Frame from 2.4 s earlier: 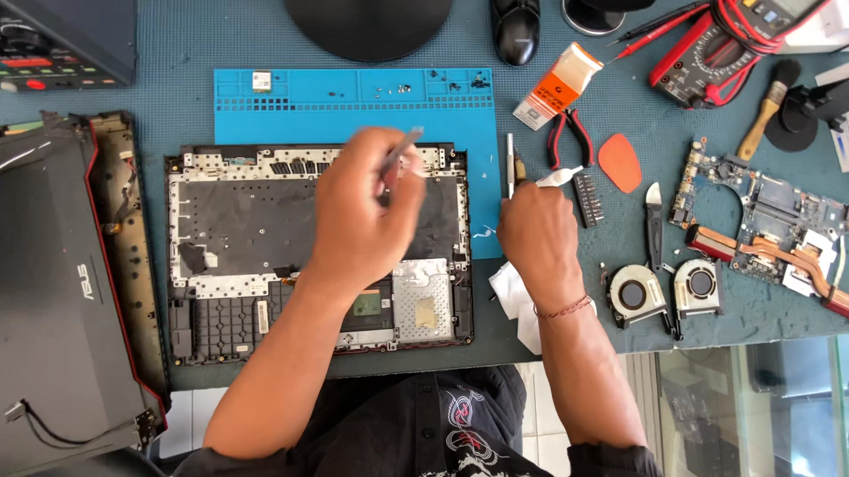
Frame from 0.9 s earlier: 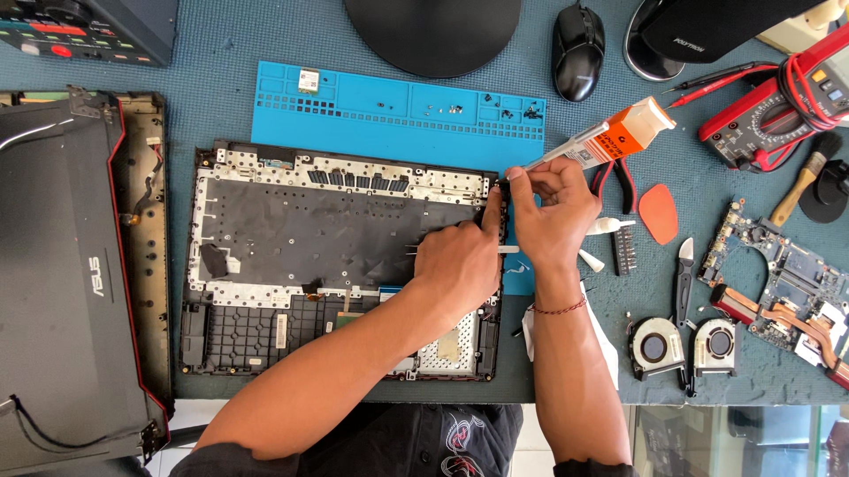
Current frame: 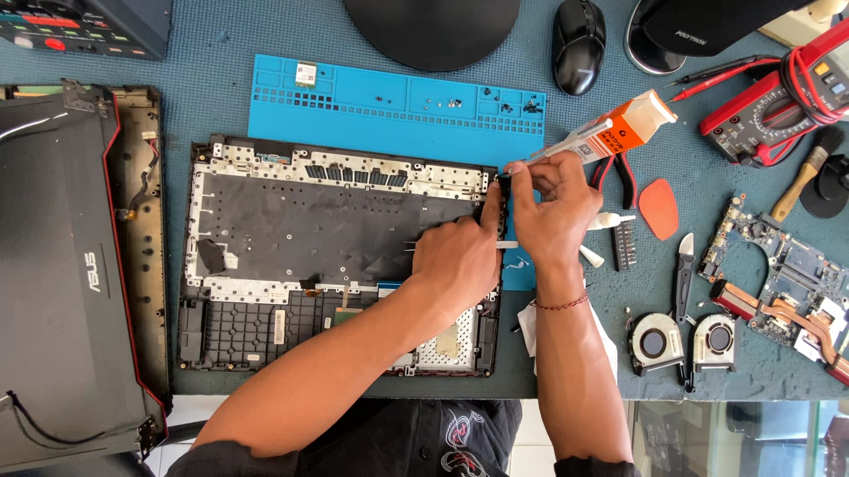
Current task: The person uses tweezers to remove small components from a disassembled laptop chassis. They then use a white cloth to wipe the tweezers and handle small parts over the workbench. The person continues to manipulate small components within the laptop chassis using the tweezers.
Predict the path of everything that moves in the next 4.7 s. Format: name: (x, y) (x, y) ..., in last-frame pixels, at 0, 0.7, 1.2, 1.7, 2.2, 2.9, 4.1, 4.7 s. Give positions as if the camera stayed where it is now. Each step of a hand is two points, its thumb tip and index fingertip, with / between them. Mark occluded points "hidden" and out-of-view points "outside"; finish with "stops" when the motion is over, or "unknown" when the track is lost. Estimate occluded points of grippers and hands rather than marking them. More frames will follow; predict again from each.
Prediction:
metal tweezers: (478, 245) (477, 247) (478, 246) (473, 158) (482, 148) (500, 218) (487, 242) (491, 275)
silver-handled craft knife: (560, 147) (566, 157) (574, 166) (591, 158) (597, 158) (564, 153) (596, 183) (652, 202)
left hand: (489, 248)/(489, 188) (488, 248)/(490, 187) (487, 249)/(492, 188) (470, 170)/(476, 160) (468, 156)/(473, 158) (490, 239)/(483, 220) (517, 270)/(523, 249) (531, 298)/(530, 292)
right hand: (519, 163)/(533, 164) (524, 168)/(536, 164) (529, 167)/(543, 161) (547, 163)/(558, 158) (552, 162)/(563, 154) (527, 166)/(539, 159) (564, 233)/(578, 223) (616, 246)/(618, 232)

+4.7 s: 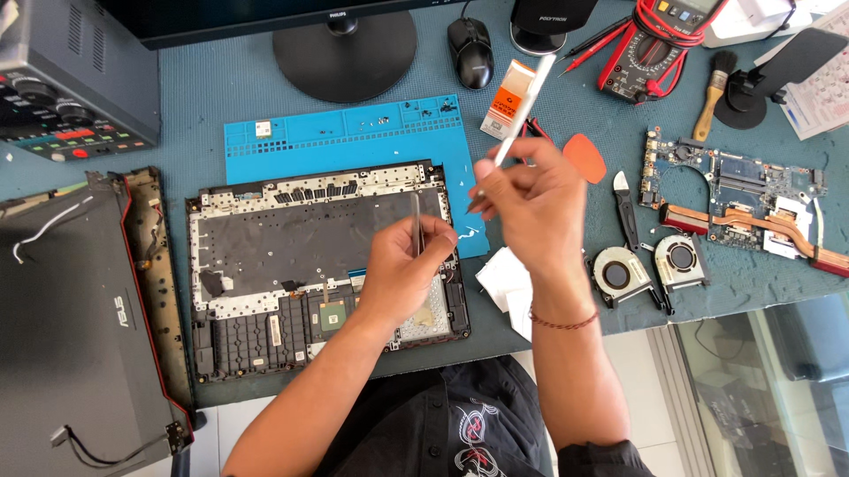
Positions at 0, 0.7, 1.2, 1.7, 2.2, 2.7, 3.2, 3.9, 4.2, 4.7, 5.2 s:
metal tweezers: (417, 225) (449, 228) (447, 230) (445, 228) (446, 225) (443, 223) (404, 208) (405, 195) (423, 185) (427, 195) (433, 193)
silver-handled craft knife: (513, 130) (539, 138) (545, 138) (535, 140) (558, 141) (543, 138) (495, 203) (499, 222) (512, 201) stops
left hand: (453, 235)/(453, 232) (487, 236)/(480, 237) (491, 229)/(492, 235) (483, 234)/(480, 237) (488, 234)/(481, 236) (486, 231)/(480, 233) (447, 203)/(445, 203) (438, 187)/(437, 192) (446, 187)/(453, 196) (439, 172)/(442, 188) (441, 191)/(444, 186)
right hand: (482, 163)/(488, 156) (498, 181)/(504, 172) (502, 180)/(504, 171) (490, 182)/(494, 172) (504, 180)/(502, 172) (495, 178)/(492, 171) (488, 242)/(491, 225) (486, 255)/(506, 252) (459, 238)/(466, 227) (442, 248)/(457, 223) (461, 243)/(464, 226)

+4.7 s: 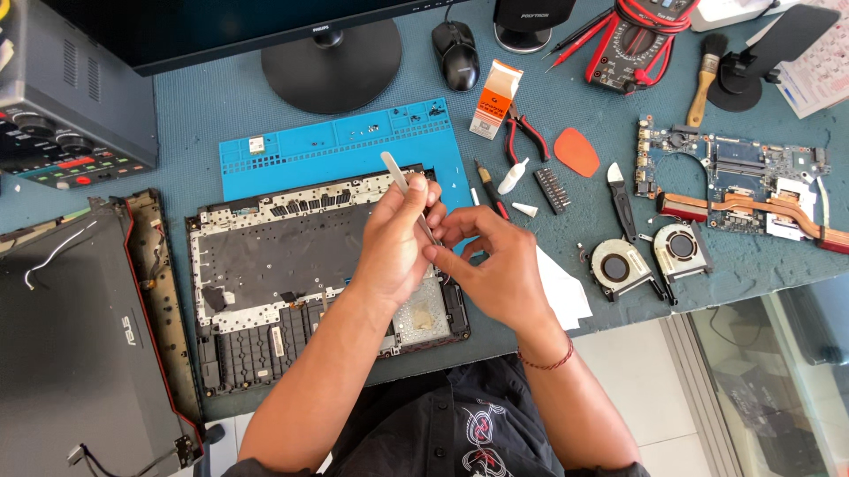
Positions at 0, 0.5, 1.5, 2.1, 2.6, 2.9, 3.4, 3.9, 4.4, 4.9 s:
metal tweezers: (410, 199) (418, 196) (494, 197) (512, 203) (506, 200) (493, 213) (546, 203) (529, 240) (541, 250) (538, 263)
left hand: (420, 176)/(425, 191) (423, 194)/(427, 189) (423, 214)/(416, 185) (436, 207)/(422, 179) (431, 212)/(420, 182) (436, 211)/(423, 181) (433, 229)/(431, 217) (464, 243)/(457, 230) (464, 222)/(460, 225) (458, 228)/(458, 238)
right hand: (430, 251)/(443, 225) (450, 244)/(453, 228) (466, 234)/(482, 211) (491, 220)/(498, 206) (486, 218)/(491, 207) (469, 223)/(477, 211) (532, 197)/(527, 195) (495, 233)/(504, 223) (504, 238)/(506, 228) (491, 244)/(490, 235)

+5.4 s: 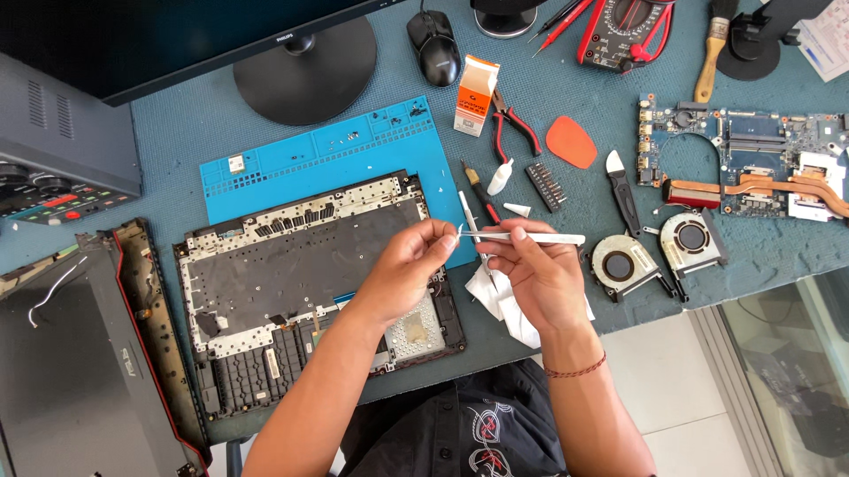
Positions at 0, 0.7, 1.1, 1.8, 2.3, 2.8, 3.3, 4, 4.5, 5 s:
metal tweezers: (524, 237) (539, 256) (542, 246) (545, 248) (527, 251) (513, 249) (512, 251) (508, 250) (467, 244) (473, 244)
small twisted white tissue strip: (459, 231) (465, 230) hidden hidden (457, 248) (446, 248) (443, 249) (440, 249) (426, 257) (423, 259)
left hand: (452, 238)/(460, 238) (458, 239)/(465, 240) (457, 242)/(460, 244) (448, 247)/(457, 231) (447, 250)/(454, 250) (438, 255)/(439, 247) (435, 256)/(437, 248) (433, 258)/(437, 250) (415, 263)/(418, 250) (417, 268)/(415, 257)
right hand: (516, 231)/(504, 223) (523, 251)/(517, 237) (526, 241)/(519, 228) (529, 241)/(522, 232) (514, 244)/(506, 238) (503, 244)/(492, 240) (497, 245)/(488, 240) (494, 246)/(485, 241) (436, 271)/(432, 259) (434, 261)/(431, 260)

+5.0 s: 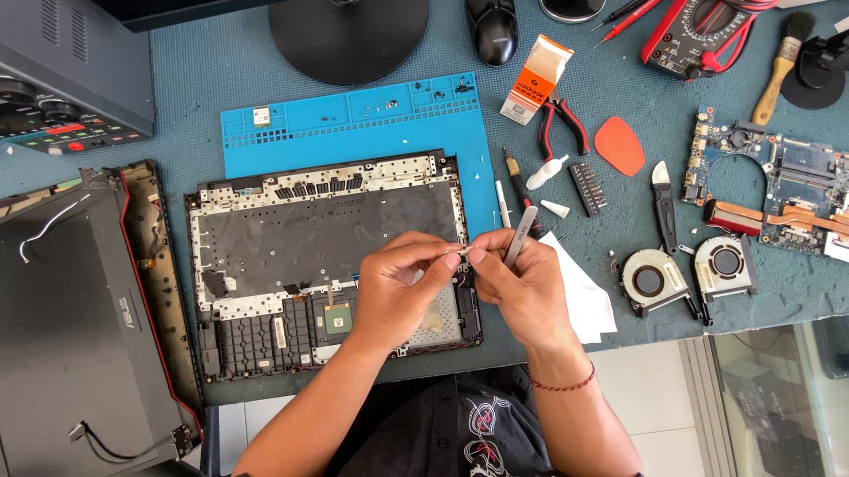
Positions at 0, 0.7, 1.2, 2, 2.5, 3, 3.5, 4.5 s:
metal tweezers: (517, 241) (525, 246) (518, 252) (513, 256) (511, 255) (508, 258) (510, 272) (509, 260)
small twisted white tissue strip: (464, 250) (464, 247) (465, 256) (453, 265) stops
left hand: (460, 260)/(460, 248) (456, 257)/(455, 251) (462, 260)/(455, 250) (428, 250)/(453, 256) (438, 267)/(454, 261) (459, 275)/(454, 259) stops
right hand: (473, 253)/(470, 252) (480, 251)/(477, 250) (475, 259)/(472, 259) (470, 270)/(467, 269) stops

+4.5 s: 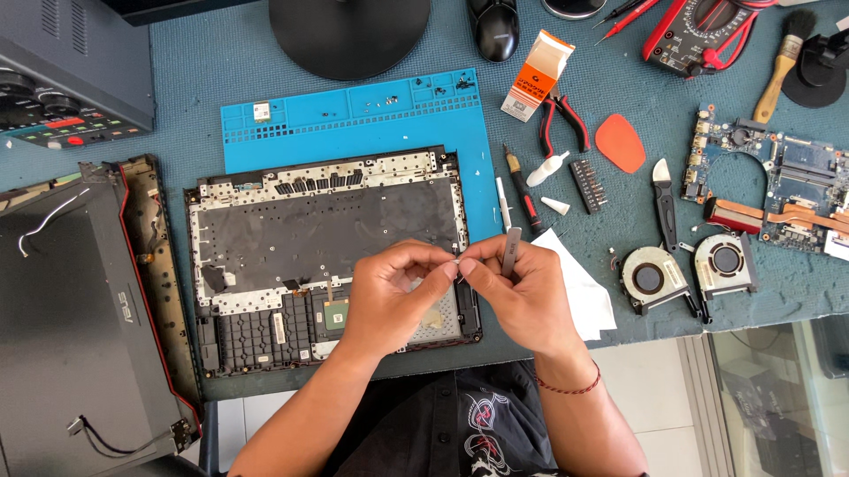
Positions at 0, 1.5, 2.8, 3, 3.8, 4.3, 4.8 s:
metal tweezers: (509, 256) (484, 248) (477, 260) (494, 232) (490, 252) (477, 240) (473, 248)
small twisted white tissue strip: (458, 262) (447, 261) (446, 271) (443, 266) (445, 263) (441, 256) (439, 256)
left hand: (456, 270)/(453, 257) (440, 261)/(448, 249) (443, 275)/(448, 275) (433, 261)/(439, 264) (435, 258)/(442, 265) (431, 248)/(438, 253) (430, 248)/(437, 255)
right hand: (466, 263)/(463, 262) (462, 260)/(456, 272) (460, 276)/(455, 285) (477, 256)/(466, 251) (448, 264)/(449, 250) (452, 258)/(452, 252) (444, 258)/(443, 249)

